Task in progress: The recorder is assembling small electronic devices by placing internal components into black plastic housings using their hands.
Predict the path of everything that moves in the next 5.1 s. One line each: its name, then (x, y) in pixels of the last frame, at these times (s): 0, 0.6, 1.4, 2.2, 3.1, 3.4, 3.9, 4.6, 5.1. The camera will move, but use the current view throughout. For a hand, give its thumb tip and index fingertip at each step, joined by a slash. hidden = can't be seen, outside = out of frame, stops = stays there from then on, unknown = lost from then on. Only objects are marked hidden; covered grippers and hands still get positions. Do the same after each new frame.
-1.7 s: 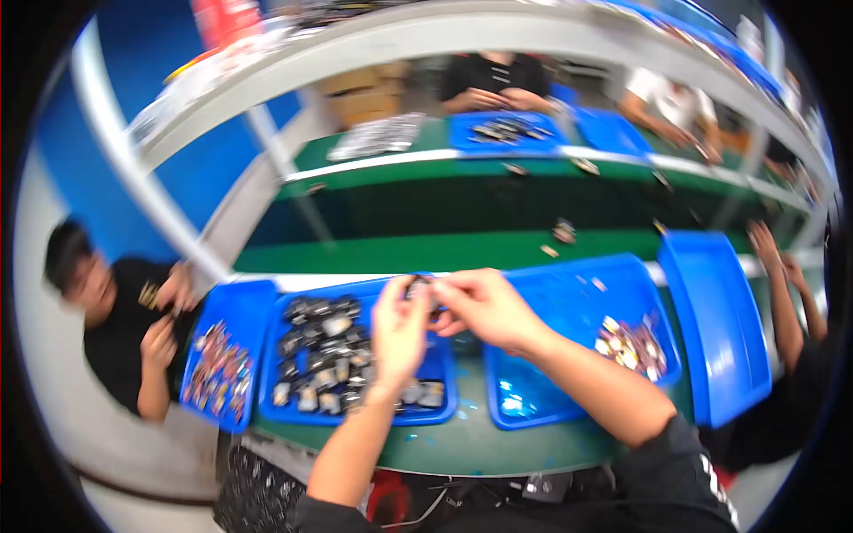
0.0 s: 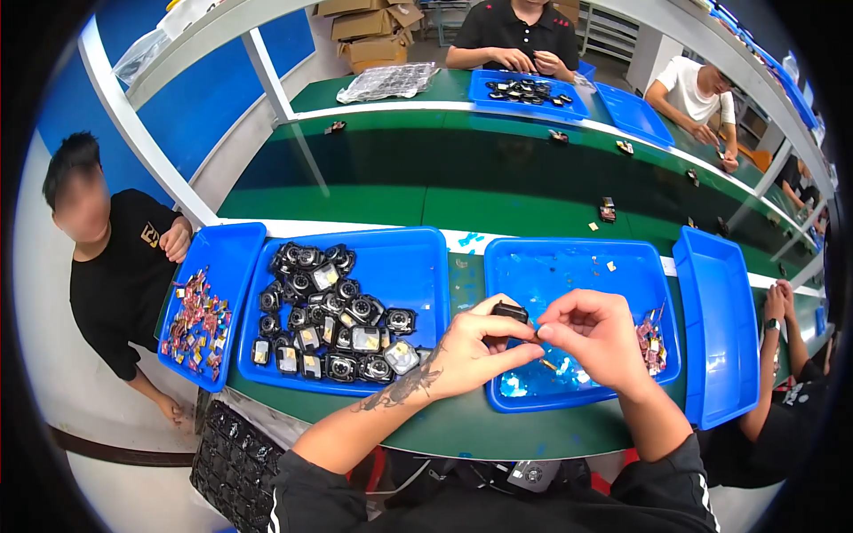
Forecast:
black plastic watch housing: (509, 313) (491, 317) (496, 292) (517, 305) (535, 318) (525, 297) (522, 303) (525, 335) (523, 321)
red circuit board with battery: (544, 357) (530, 342) (545, 308) (514, 336) (526, 355) (517, 338) (526, 340) (539, 345) (539, 340)
left hand: (534, 352)/(536, 338) (519, 350)/(517, 338) (502, 304)/(501, 272) (517, 320)/(517, 294) (519, 338)/(531, 308) (507, 310)/(514, 281) (510, 331)/(525, 306) (521, 348)/(525, 335) (522, 348)/(532, 320)
right hand: (540, 332)/(541, 327) (526, 326)/(524, 339) (557, 303)/(551, 288) (532, 320)/(535, 316) (536, 334)/(553, 332) (521, 341)/(544, 317) (540, 334)/(541, 324) (548, 340)/(552, 333) (545, 338)/(549, 333)

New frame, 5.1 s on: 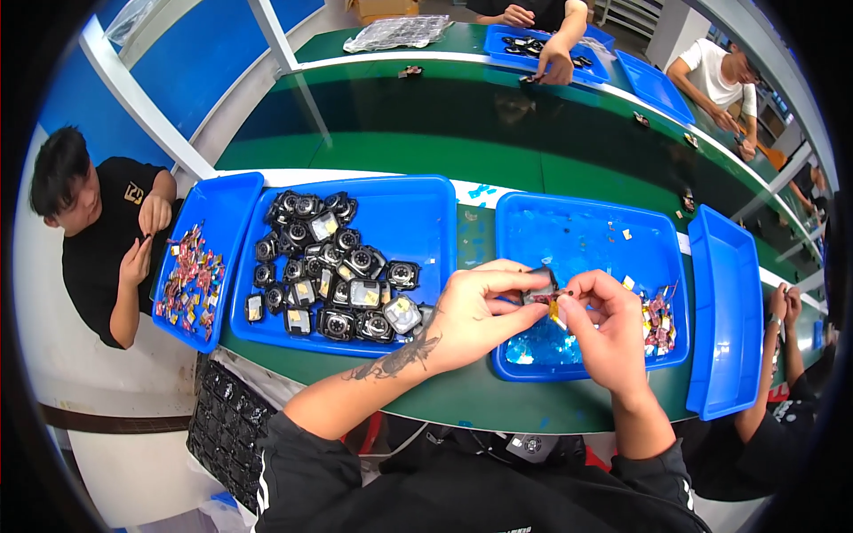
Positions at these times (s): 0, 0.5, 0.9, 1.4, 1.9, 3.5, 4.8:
black plastic watch housing: (538, 284) (532, 276) (511, 283) (417, 260) (517, 152) (634, 191) (634, 191)
black plastic watch housing: hidden hidden hidden hidden hidden (526, 238) (537, 286)
red circuit board with battery: (556, 306) (550, 297) (526, 305) (414, 283) (521, 142) (644, 186) (644, 186)
left hand: (534, 313)/(546, 283) (535, 302)/(549, 271) (538, 297)/(541, 245) (520, 257)/(514, 218) (363, 302)/(355, 271) (543, 253)/(531, 235) (559, 312)/(550, 295)
right hand: (558, 304)/(564, 300) (553, 299)/(562, 297) (544, 298)/(565, 273) (534, 264)/(543, 243) (536, 160)/(545, 158) unknown

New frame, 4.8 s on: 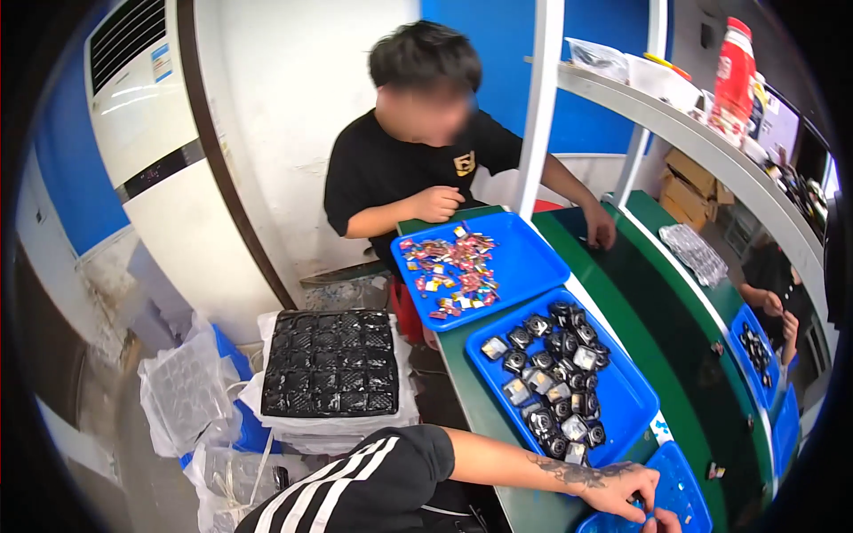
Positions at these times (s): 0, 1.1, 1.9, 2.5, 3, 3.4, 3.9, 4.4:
black plastic watch housing: (640, 498) (636, 475) (651, 459) (661, 447) (666, 473) (675, 475) (676, 476) (682, 463)
red circuit board with battery: (650, 514) (634, 499) (656, 530) (640, 528) (640, 496) (646, 503) (640, 504) (649, 486)
left hand: (634, 521)/(638, 509) (638, 498)/(640, 492) (662, 477)/(670, 466) (655, 446)/(658, 437) (651, 482)/(670, 464) (648, 488)/(670, 468) (645, 489)/(669, 470) (658, 469)/(680, 446)
right hand: (650, 521)/(656, 512) (642, 518)/(649, 515) (679, 527)/(680, 524) (647, 524)/(652, 515) (659, 490)/(669, 485) (662, 490)/(669, 486) (661, 488)/(668, 490) (649, 498)/(649, 497)

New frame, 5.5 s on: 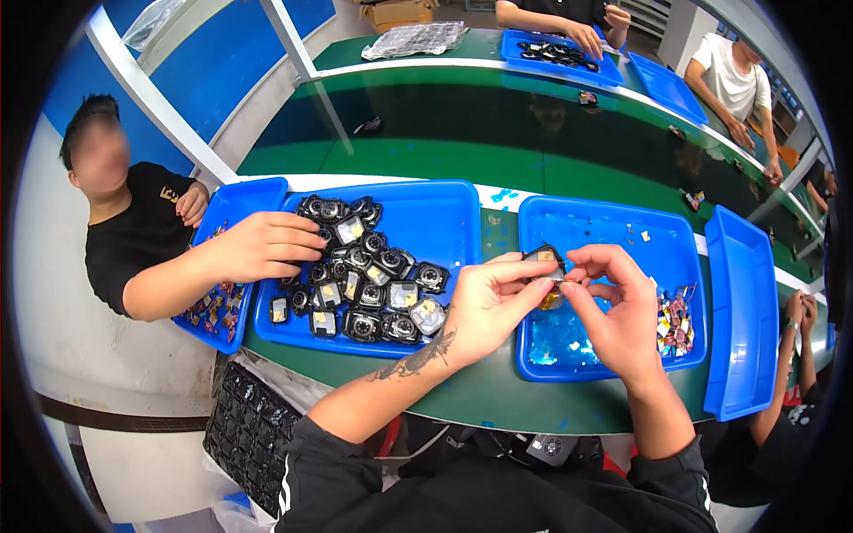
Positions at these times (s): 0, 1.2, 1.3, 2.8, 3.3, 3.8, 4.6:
black plastic watch housing: (542, 260) (542, 268) (542, 268) (643, 185) stops
black plastic watch housing: hidden hidden hidden (522, 290) (548, 282) (553, 289) (524, 274)
red circuit board with battery: (553, 290) (543, 301) (539, 302) (678, 196) stops
left hand: (544, 285)/(554, 259) (542, 286)/(540, 246) (543, 286)/(540, 244) (523, 273)/(534, 259) (564, 287)/(562, 277) (572, 296)/(570, 284) (550, 300)/(551, 288)
right hand: (567, 286)/(574, 255) (558, 286)/(569, 242) (559, 285)/(568, 243) (593, 287)/(595, 275) unknown

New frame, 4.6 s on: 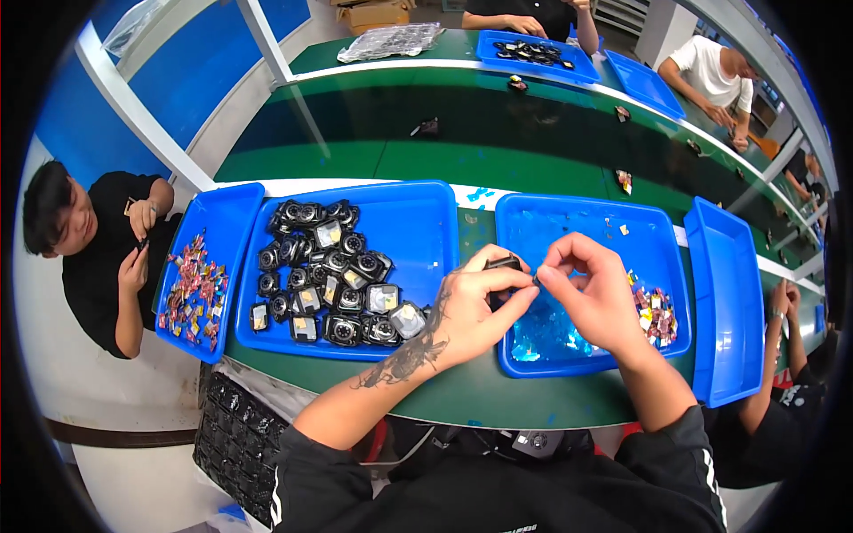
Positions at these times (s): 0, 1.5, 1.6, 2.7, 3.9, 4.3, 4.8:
black plastic watch housing: (503, 270) (471, 263) (471, 264) (480, 268) (485, 278) (482, 275) (478, 271)
red circuit board with wires: (536, 281) (501, 275) (500, 276) (509, 271) (512, 264) stops
small silver and yellow battery: hidden (516, 287) (517, 285) (525, 269) (530, 258) stops
left hand: (529, 296)/(530, 284) (496, 249)/(505, 244) (494, 248)/(504, 243) (496, 256)/(511, 258) (498, 265)/(509, 260) (493, 259)/(505, 256) (502, 266)/(511, 262)
right hand: (544, 272)/(549, 267) (517, 313)/(520, 286) (517, 308)/(520, 284) (530, 287)/(532, 261) (555, 271)/(543, 248) (549, 293)/(540, 243) (549, 289)/(542, 243)

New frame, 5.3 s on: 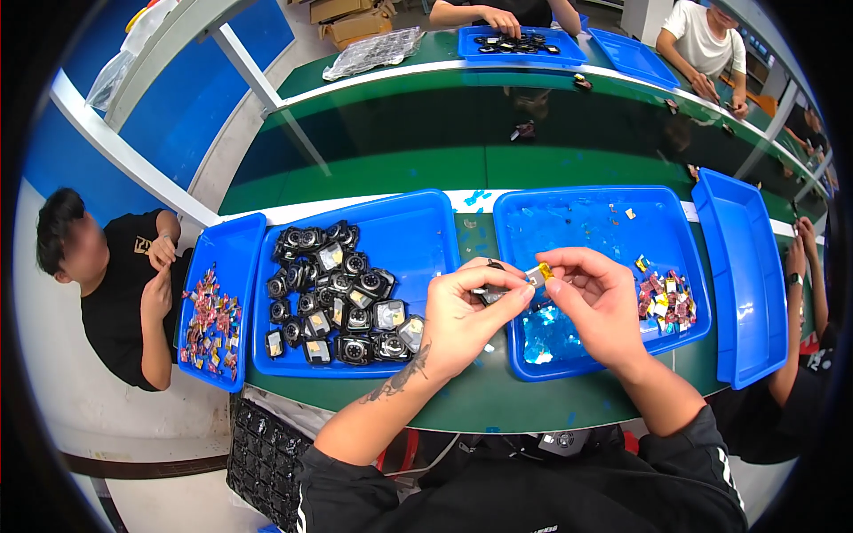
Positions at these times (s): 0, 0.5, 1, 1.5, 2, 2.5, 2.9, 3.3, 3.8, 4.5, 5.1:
black plastic watch housing: (490, 289) (488, 288) (490, 279) (493, 269) (503, 266) (513, 262) (529, 257) (527, 256) (523, 254) (515, 256) (531, 287)
red circuit board with wires: (528, 281) (528, 290) (525, 294) (521, 279) (567, 298) (535, 303) (540, 302) (534, 306) (520, 302) (528, 300) (556, 310)
small silver and yellow battery: (540, 273) (547, 260) (611, 242) stops
left hand: (524, 293)/(526, 286) (523, 289)/(526, 288) (520, 278)/(538, 278) (504, 263)/(520, 264) (551, 267)/(558, 266) (504, 266)/(505, 220) (519, 290)/(523, 236) (517, 292)/(522, 235) (513, 284)/(514, 232) (510, 289)/(533, 255) (531, 312)/(544, 291)
right hand: (546, 287)/(541, 258) (553, 266)/(558, 257) (544, 288)/(543, 272) (543, 274)/(547, 264) (578, 258)/(577, 256) (542, 282)/(542, 269) (541, 281)/(547, 275) (531, 278)/(535, 272) (533, 277)/(555, 261) (542, 301)/(544, 287) (564, 291)/(561, 285)

